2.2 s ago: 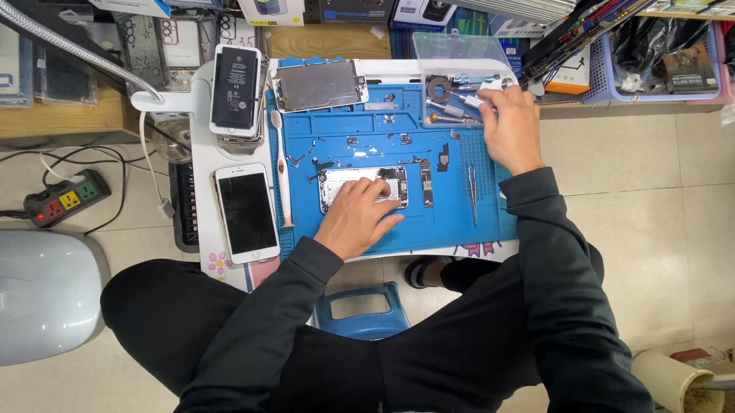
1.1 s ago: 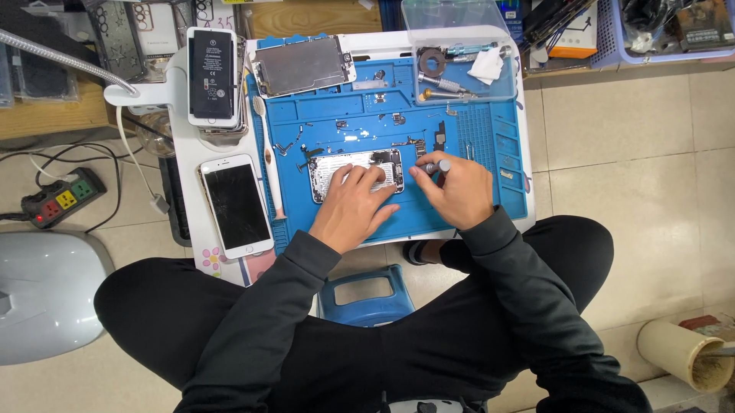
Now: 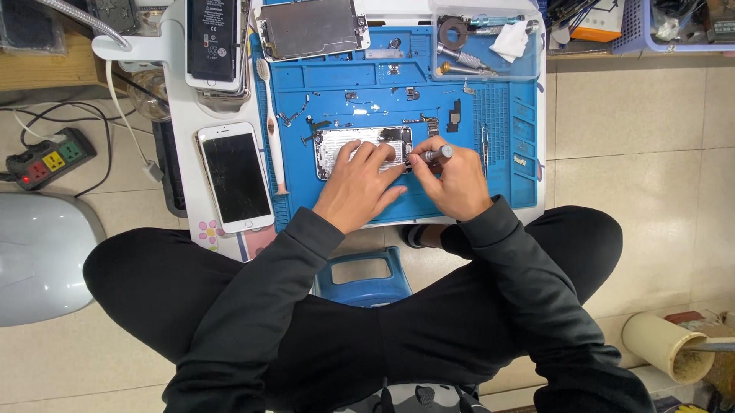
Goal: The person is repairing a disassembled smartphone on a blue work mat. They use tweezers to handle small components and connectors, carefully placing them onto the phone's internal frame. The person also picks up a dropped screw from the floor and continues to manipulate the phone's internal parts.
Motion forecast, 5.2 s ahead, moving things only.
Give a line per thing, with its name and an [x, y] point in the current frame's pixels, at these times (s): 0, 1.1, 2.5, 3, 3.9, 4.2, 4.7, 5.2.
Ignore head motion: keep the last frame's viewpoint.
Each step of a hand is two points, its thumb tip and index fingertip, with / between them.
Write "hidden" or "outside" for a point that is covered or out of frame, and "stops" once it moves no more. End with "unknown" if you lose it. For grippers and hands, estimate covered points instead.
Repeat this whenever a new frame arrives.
silver precision screwdriver: [433, 155] [414, 156] hidden hidden hidden hidden [482, 114] [500, 49]
right hand: [413, 155]/[417, 156] [406, 157]/[411, 141] [411, 151]/[407, 142] [411, 154]/[405, 142] [412, 150]/[405, 137] [410, 153]/[404, 139] [505, 98]/[491, 90] [510, 53]/[510, 44]

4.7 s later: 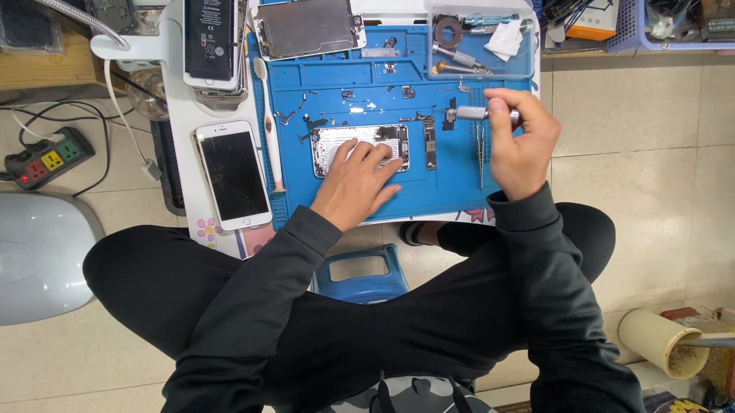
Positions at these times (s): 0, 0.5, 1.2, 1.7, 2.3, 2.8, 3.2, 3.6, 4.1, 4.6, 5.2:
silver precision screwdriver: [475, 112] [494, 48] [484, 58] stops
left hand: [399, 185]/[396, 166] [400, 188]/[396, 164] [397, 184]/[394, 163] [397, 184]/[393, 165] [395, 180]/[392, 160] [397, 175]/[391, 146] [384, 159]/[382, 146] [388, 164]/[384, 142] [383, 158]/[384, 140] stops
right hand: [498, 96]/[484, 89] [504, 52]/[504, 43] [458, 101]/[462, 93] [405, 167]/[406, 147] [406, 169]/[406, 147] [404, 167]/[400, 137] [404, 169]/[400, 137] [403, 170]/[397, 137] [401, 172]/[395, 143] [401, 172]/[393, 139] [404, 172]/[389, 139]

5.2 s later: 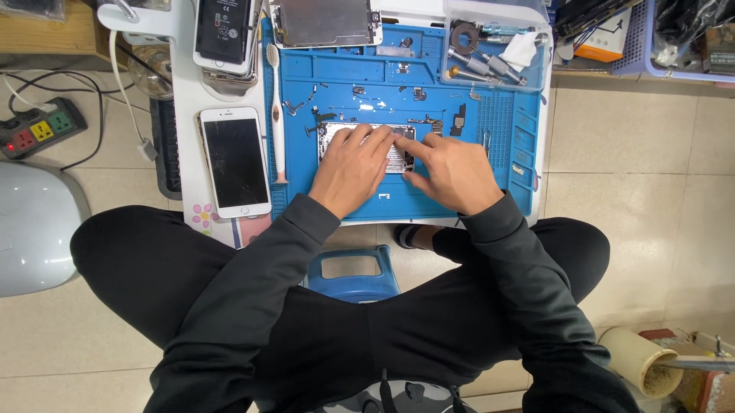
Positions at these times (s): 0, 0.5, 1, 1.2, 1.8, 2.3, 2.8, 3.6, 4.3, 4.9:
curved metal tweezers: [486, 146] [486, 146] [498, 155] [496, 135] [415, 142] [387, 148] [389, 155] [389, 154] [388, 165] [391, 153]
left hand: [389, 159]/[393, 140] [384, 159]/[396, 138] [388, 159]/[396, 137] [390, 160]/[397, 137] [383, 161]/[389, 136] [359, 172]/[368, 135] [385, 171]/[381, 135] [391, 168]/[382, 135] stops
right hand: [409, 173]/[398, 139] [487, 146]/[495, 148] [488, 152]/[494, 155] [483, 138]/[487, 133] [410, 152]/[414, 132] [392, 153]/[385, 133] [387, 158]/[385, 135] [395, 155]/[396, 136] [394, 158]/[390, 141] [397, 154]/[396, 133]

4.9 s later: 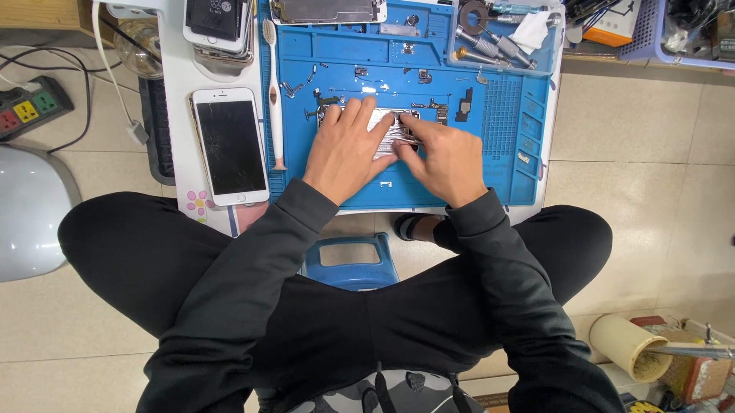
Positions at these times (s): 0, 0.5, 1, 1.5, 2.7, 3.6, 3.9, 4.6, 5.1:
silver phone rear housing: [369, 132] [369, 132] [369, 132] [369, 132] [368, 134] [369, 100] [389, 86] [402, 96] [384, 101]
curved metal tweezers: [410, 141] [409, 147] [411, 138] [414, 141] [410, 111] [435, 134] [422, 138] [421, 140] [477, 98]
left hand: [395, 155]/[389, 117] [395, 156]/[389, 118] [394, 161]/[390, 117] [393, 160]/[389, 118] [389, 162]/[391, 118] [419, 161]/[357, 100] [393, 137]/[377, 102] [389, 144]/[382, 108] [352, 126]/[357, 109]
right hand: [401, 140]/[400, 119] [400, 146]/[399, 129] [406, 134]/[400, 122] [413, 139]/[405, 121] [407, 109]/[404, 108] [416, 125]/[422, 134] [405, 131]/[414, 119] [401, 136]/[406, 135] [471, 102]/[473, 97]

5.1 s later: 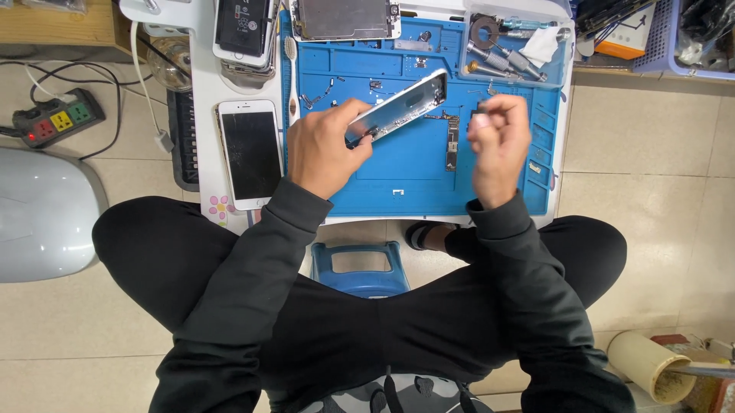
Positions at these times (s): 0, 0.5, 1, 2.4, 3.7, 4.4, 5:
silver phone rear housing: [396, 111] [404, 128] [404, 129] [404, 133] stops
curved metal tweezers: [487, 109] [488, 101] [482, 69] [452, 71] [448, 124] [438, 129] [437, 128]
left hand: [366, 135]/[371, 119] [364, 141]/[375, 131] [366, 138]/[369, 137] [404, 154]/[392, 128] [397, 127]/[407, 124] stops
right hand: [481, 112]/[483, 107] [481, 98]/[480, 92] [468, 65]/[467, 57] [446, 67]/[445, 63] [437, 125]/[433, 124] [439, 129]/[433, 131] [439, 128]/[432, 131]

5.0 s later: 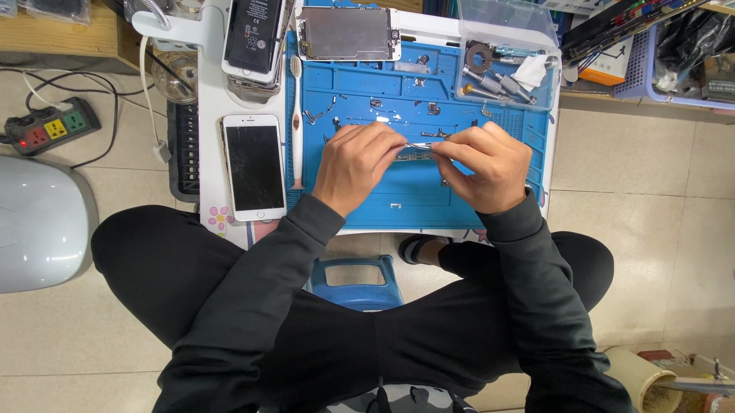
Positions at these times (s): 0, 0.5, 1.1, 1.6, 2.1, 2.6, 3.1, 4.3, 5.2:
curved metal tweezers: [436, 147] [443, 189] [397, 183] [388, 176] [392, 177] [396, 170] stops
left hand: [399, 144]/[405, 142] [382, 170]/[399, 136] [370, 154]/[396, 132] [371, 153]/[387, 134] [370, 154]/[388, 134] [369, 155]/[388, 135] [363, 158]/[386, 138] [364, 155]/[377, 144] [365, 153]/[376, 143]
right hand: [438, 147]/[432, 149] [454, 187]/[438, 190] [399, 186]/[393, 185] [390, 181]/[384, 177] [391, 176]/[391, 174] [398, 168]/[395, 170] stops

